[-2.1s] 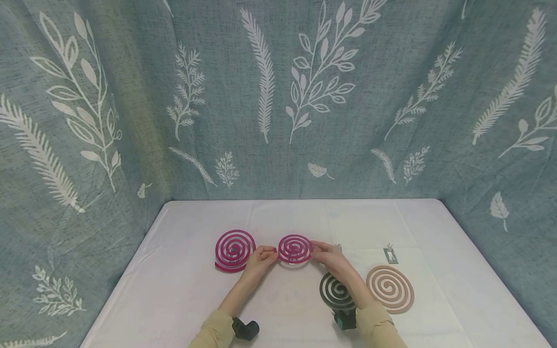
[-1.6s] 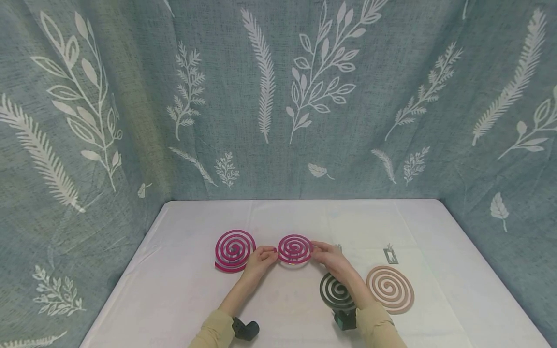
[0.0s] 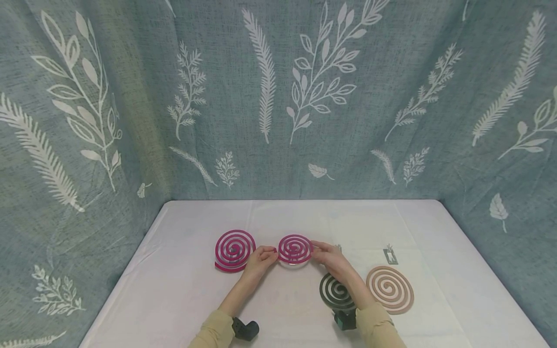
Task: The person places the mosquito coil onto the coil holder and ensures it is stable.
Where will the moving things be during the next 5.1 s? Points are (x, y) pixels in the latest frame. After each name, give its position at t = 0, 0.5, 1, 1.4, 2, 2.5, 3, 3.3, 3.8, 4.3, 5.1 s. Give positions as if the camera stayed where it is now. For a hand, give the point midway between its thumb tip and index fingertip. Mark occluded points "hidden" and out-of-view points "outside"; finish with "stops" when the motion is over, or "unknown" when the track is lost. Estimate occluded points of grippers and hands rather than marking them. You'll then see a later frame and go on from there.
left hand: (266, 250) (266, 251) (266, 249) (265, 249) (264, 255) (265, 265) (282, 268) (292, 271) (307, 279) (308, 283) (313, 285)
right hand: (299, 246) (299, 246) (299, 247) (299, 245) (302, 244) (306, 252) (326, 264) (341, 276) (348, 284) (346, 288) (344, 288)

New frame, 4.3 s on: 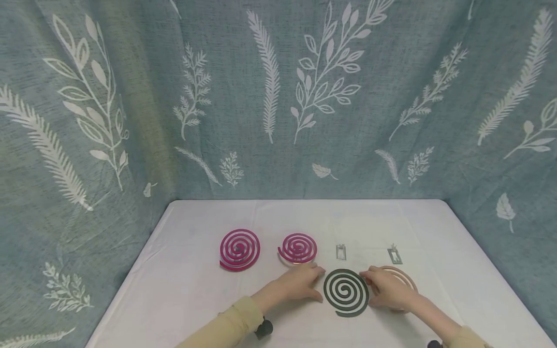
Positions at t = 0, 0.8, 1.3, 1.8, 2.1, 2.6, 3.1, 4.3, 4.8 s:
dark green mosquito coil: (346, 292) (346, 292) (346, 292) (345, 292) (344, 292) (344, 289) (344, 286) (345, 252) (346, 238)
left hand: (312, 283) (317, 285) (317, 284) (316, 284) (317, 283) (316, 279) (316, 274) (311, 244) (311, 232)
right hand: (350, 287) (348, 288) (348, 289) (347, 288) (346, 287) (346, 284) (346, 281) (352, 249) (356, 237)

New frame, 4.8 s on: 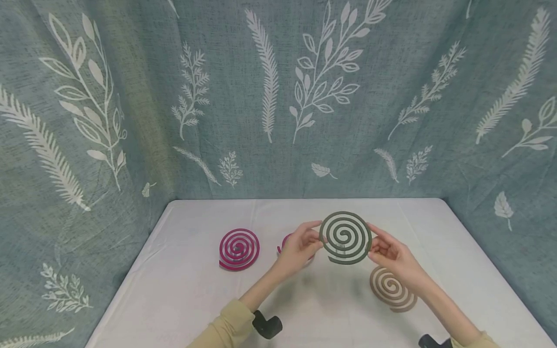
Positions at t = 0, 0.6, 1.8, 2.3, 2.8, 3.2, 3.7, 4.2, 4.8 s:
left hand: (310, 231) (311, 223) (314, 233) (315, 237) (316, 241) (317, 244) stops
right hand: (355, 236) (356, 230) (351, 237) (350, 241) (350, 244) stops

